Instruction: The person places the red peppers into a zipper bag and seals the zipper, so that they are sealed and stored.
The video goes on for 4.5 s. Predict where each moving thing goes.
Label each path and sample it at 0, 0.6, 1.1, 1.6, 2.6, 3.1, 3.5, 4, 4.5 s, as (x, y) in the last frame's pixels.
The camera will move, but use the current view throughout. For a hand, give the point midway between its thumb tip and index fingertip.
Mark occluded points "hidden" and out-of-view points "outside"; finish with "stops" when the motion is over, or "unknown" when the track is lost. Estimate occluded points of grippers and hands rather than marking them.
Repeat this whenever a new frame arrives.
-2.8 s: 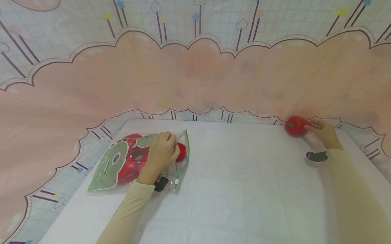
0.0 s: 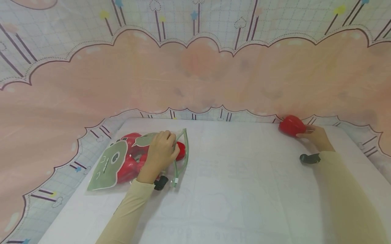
red bell pepper: (291, 126) (290, 125) (289, 124) (288, 124) (290, 123) (287, 120) (281, 118) (272, 119) (260, 121)

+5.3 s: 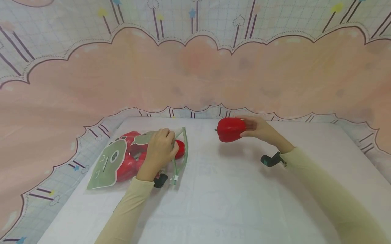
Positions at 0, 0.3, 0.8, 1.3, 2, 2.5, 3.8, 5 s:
red bell pepper: (231, 129) (221, 134) (212, 138) (204, 141) (198, 146) (194, 145) (185, 148) (180, 147)
right hand: (233, 126) (223, 130) (213, 134) (205, 137) (198, 142) (195, 141) (184, 144) (180, 142)

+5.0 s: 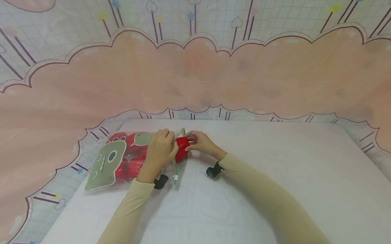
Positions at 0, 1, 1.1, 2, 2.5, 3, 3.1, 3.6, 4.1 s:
clear zipper bag with green cartoon print: (136, 159) (135, 160) (135, 160) (133, 161) (133, 161) (134, 161) (135, 161) (138, 159) (148, 153)
left hand: (170, 142) (170, 142) (169, 141) (168, 142) (169, 143) (171, 146) (172, 147) (174, 151) (181, 153)
right hand: (180, 143) (177, 144) (177, 143) (175, 145) (180, 139) (180, 132) (179, 132) (184, 132) (191, 128)

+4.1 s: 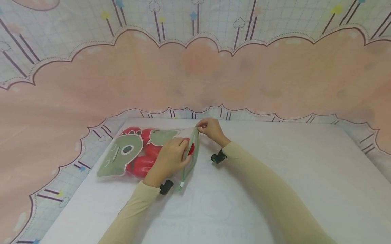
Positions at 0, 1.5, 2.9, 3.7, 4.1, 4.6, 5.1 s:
red bell pepper: (188, 145) (193, 143) (194, 142) (195, 142) (195, 142) (199, 141) (202, 141)
clear zipper bag with green cartoon print: (150, 153) (164, 148) (165, 147) (166, 146) (166, 146) (170, 148) (173, 149)
left hand: (183, 152) (195, 174) (194, 170) (191, 170) (192, 170) (195, 171) (199, 173)
right hand: (193, 128) (205, 124) (199, 163) (194, 167) (194, 167) (204, 158) (208, 148)

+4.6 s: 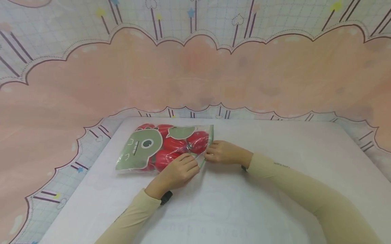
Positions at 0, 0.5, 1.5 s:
left hand: (194, 172) (198, 173) (207, 177)
right hand: (203, 158) (207, 147) (212, 125)

